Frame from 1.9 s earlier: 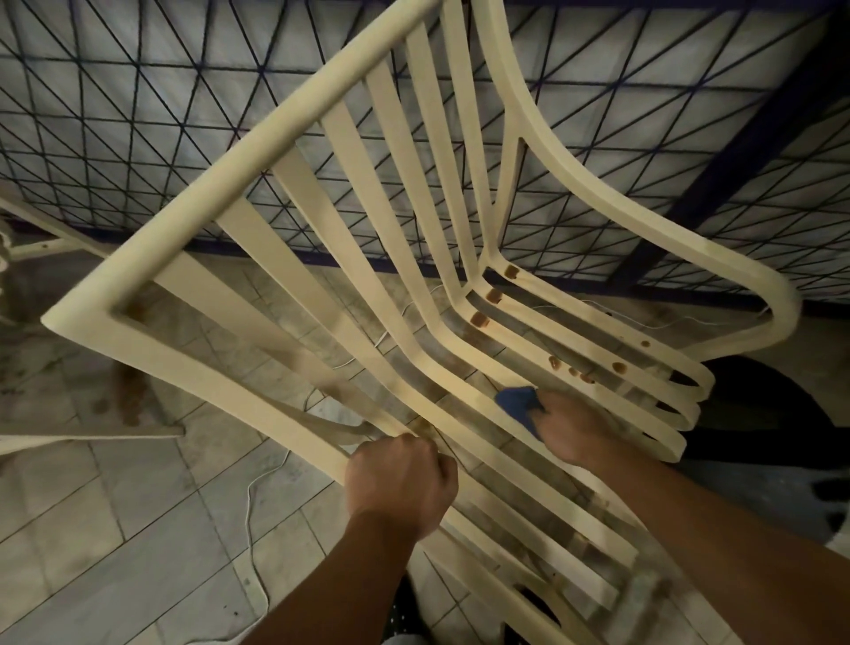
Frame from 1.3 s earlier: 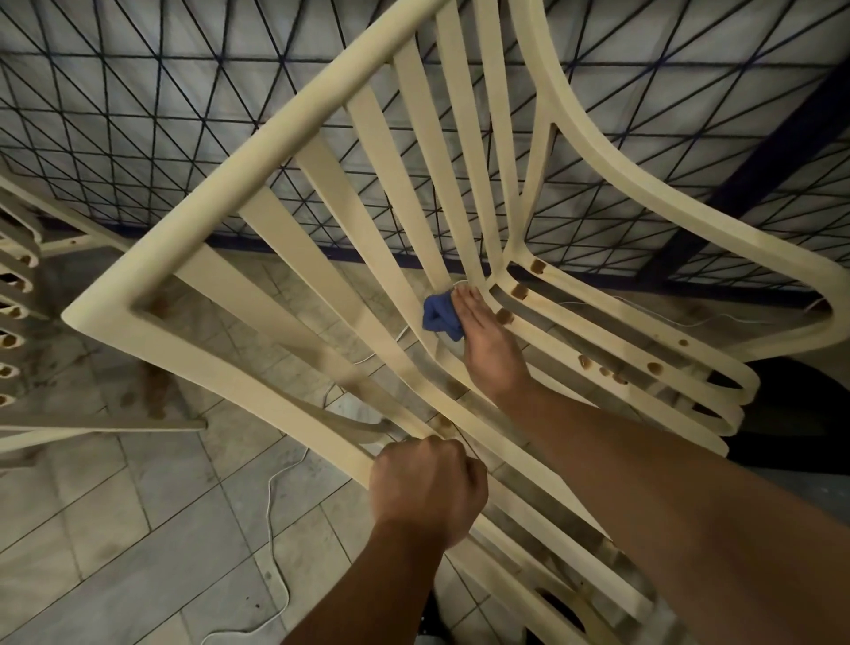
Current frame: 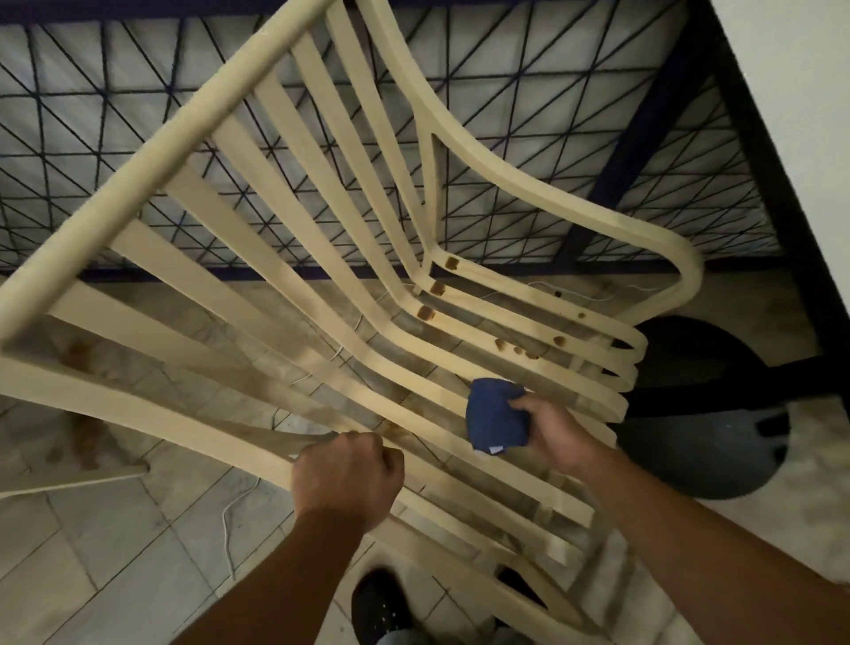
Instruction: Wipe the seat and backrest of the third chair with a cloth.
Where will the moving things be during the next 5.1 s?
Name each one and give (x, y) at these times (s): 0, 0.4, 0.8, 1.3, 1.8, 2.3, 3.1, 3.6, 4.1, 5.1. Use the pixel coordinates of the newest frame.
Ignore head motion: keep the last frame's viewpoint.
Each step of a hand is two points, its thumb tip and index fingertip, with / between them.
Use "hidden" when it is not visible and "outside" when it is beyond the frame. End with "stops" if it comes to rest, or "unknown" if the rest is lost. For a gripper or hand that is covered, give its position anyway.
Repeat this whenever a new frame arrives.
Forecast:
blue cloth: (497, 415) (559, 410) (631, 390) (581, 381) (515, 367) (591, 405) (520, 373) (552, 389) (484, 362) (466, 348)
left hand: (391, 440)/(369, 476) (419, 463)/(375, 486) (426, 455)/(382, 472) (417, 460)/(378, 489) (419, 457)/(385, 480) (417, 454)/(385, 477) (418, 456)/(384, 471) (413, 456)/(380, 476) stops
right hand: (514, 404)/(498, 400) (563, 395)/(563, 388) (613, 398)/(632, 394) (567, 379)/(588, 380) (511, 348)/(525, 355) (588, 392)/(607, 396) (510, 364)/(520, 367) (542, 377)/(542, 376) (469, 346)/(477, 353) (457, 362)/(465, 351)

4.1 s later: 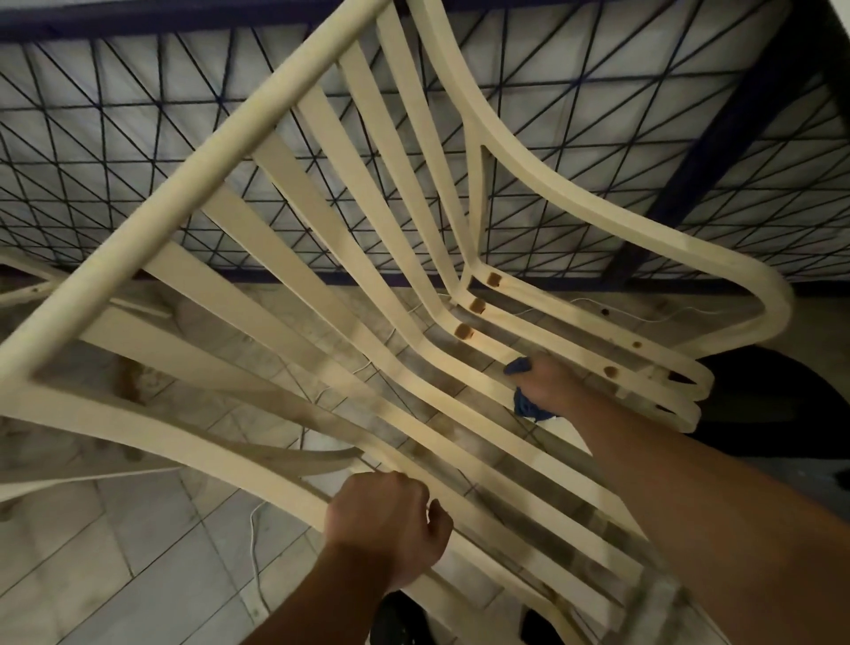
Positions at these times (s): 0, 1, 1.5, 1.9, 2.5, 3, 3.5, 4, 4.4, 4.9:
blue cloth: (526, 390) (507, 373) (608, 425) (528, 370) (474, 338) (502, 348) (493, 340) (476, 332) (513, 354) (524, 352)
left hand: (445, 501)/(408, 517) (442, 498)/(410, 518) (440, 496)/(410, 521) (440, 486)/(412, 510) (443, 486)/(413, 507) (442, 487)/(416, 505) (439, 484)/(414, 504) stops
right hand: (511, 372)/(519, 379) (496, 388)/(505, 376) (593, 437)/(604, 439) (515, 371)/(533, 370) (470, 354)/(484, 349) (492, 360)/(508, 352) (487, 359)/(501, 352) (466, 345)/(483, 341) (503, 367)/(521, 361) (518, 357)/(529, 362)

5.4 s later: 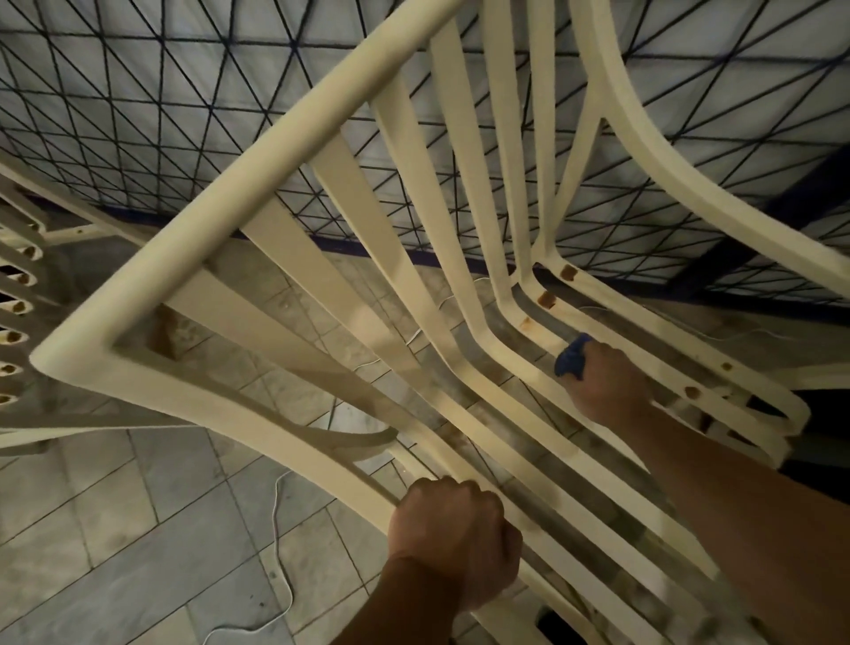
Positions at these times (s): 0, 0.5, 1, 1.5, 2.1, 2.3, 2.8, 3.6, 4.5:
blue cloth: (574, 356) (580, 359) (560, 343) (573, 341) (533, 327) (546, 340) (626, 407) (767, 432) (613, 355)
left hand: (515, 513)/(481, 533) (515, 513)/(483, 533) (519, 514)/(482, 535) (516, 514)/(481, 537) (517, 516)/(482, 537) (516, 516)/(480, 533) (522, 522)/(482, 538) (563, 518)/(491, 544) (519, 495)/(486, 532)
right hand: (559, 371)/(579, 367) (566, 377)/(583, 360) (562, 369)/(574, 348) (538, 358)/(554, 337) (525, 348)/(535, 320) (555, 372)/(568, 348) (620, 431)/(629, 419) (759, 435)/(776, 431) (604, 352)/(608, 366)

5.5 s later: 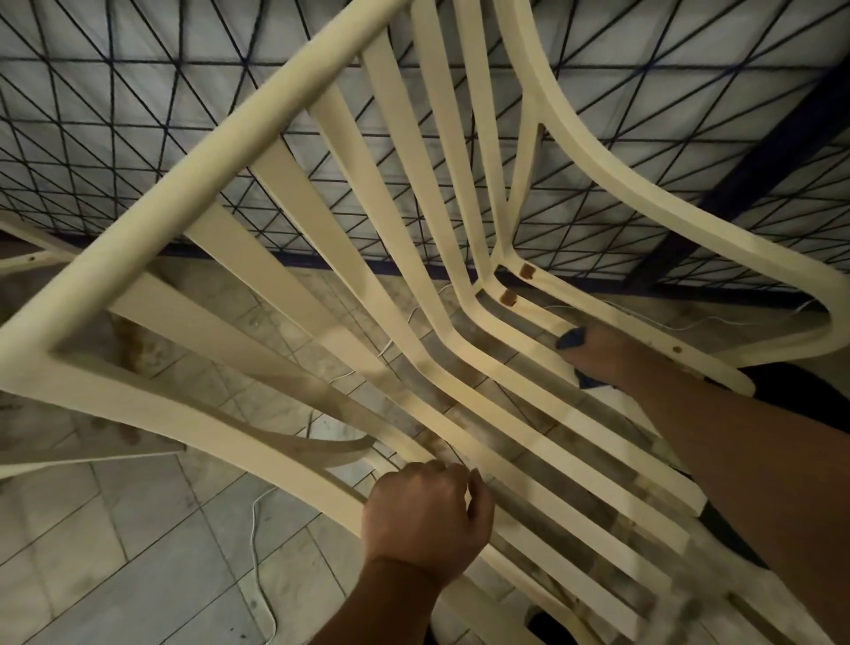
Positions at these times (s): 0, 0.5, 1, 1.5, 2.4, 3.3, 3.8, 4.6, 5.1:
blue cloth: (576, 352) (619, 367) (548, 340) (534, 310) (518, 299) (539, 310) (642, 369) (527, 305) (571, 330)
left hand: (476, 483)/(448, 521) (474, 484)/(448, 517) (480, 496)/(450, 517) (483, 503)/(453, 523) (484, 505)/(456, 537) (479, 505)/(456, 535) (481, 491)/(454, 526) (474, 499)/(449, 529) (481, 497)/(453, 528)
right hand: (558, 350)/(577, 357) (606, 380)/(621, 375) (545, 339)/(560, 340) (532, 325)/(541, 318) (528, 323)/(524, 310) (535, 339)/(530, 290) (648, 408)/(645, 364) (527, 332)/(524, 289) (564, 351)/(566, 314)

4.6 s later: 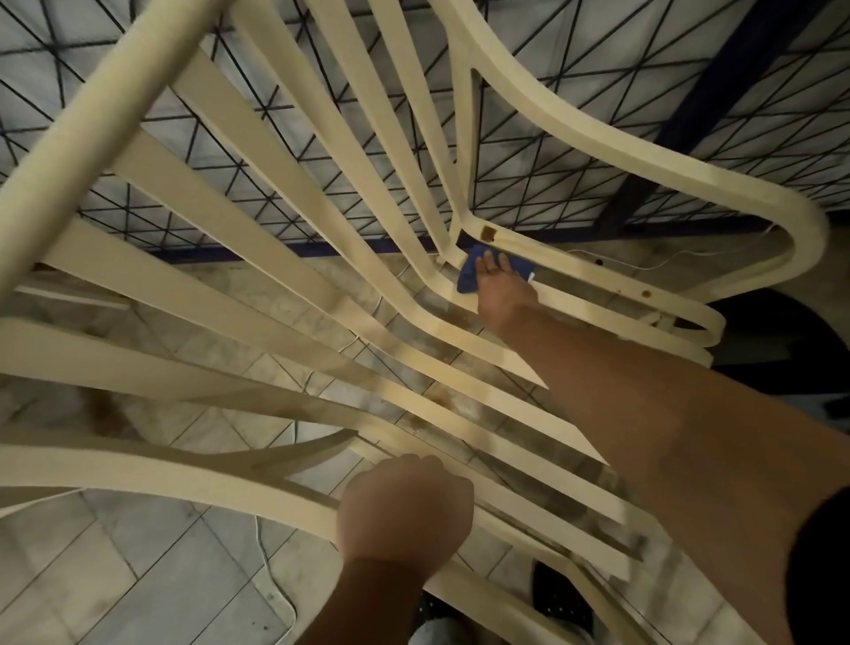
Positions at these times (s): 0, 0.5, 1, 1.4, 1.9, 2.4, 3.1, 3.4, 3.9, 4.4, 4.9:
blue cloth: (491, 269) (539, 289) (493, 274) (581, 316) (678, 350) (509, 276) (469, 327) (566, 339) (680, 314) (664, 309) (672, 308)
left hand: (450, 482)/(428, 517) (456, 479)/(431, 515) (454, 466)/(429, 498) (456, 465)/(433, 499) (447, 471)/(427, 504) (450, 471)/(427, 503) (448, 486)/(427, 518) (450, 484)/(431, 518) (446, 473)/(426, 504) stops
right hand: (494, 297)/(486, 252) (533, 311)/(532, 273) (490, 298)/(485, 259) (583, 343)/(575, 303) (676, 378)/(688, 348) (497, 292)/(501, 261) (474, 345)/(470, 329) (587, 344)/(578, 334) (663, 327)/(681, 313) (662, 358)/(667, 323) (651, 352)/(662, 316)

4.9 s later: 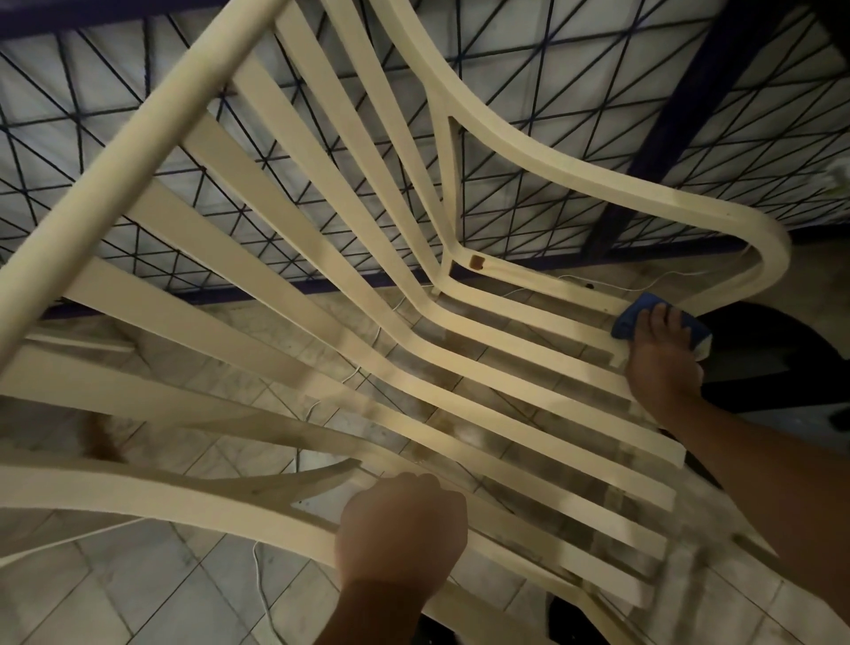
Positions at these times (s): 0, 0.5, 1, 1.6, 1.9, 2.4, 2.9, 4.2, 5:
blue cloth: (659, 323) (627, 311) (585, 295) (538, 279) (621, 308) (504, 269) (623, 308) (567, 289) (657, 333)
right hand: (643, 367)/(651, 332) (631, 354)/(625, 316) (581, 330)/(578, 296) (543, 301)/(530, 268) (625, 361)/(617, 314) (495, 299)/(497, 258) (614, 352)/(622, 307) (547, 310)/(569, 276) (670, 380)/(655, 338)

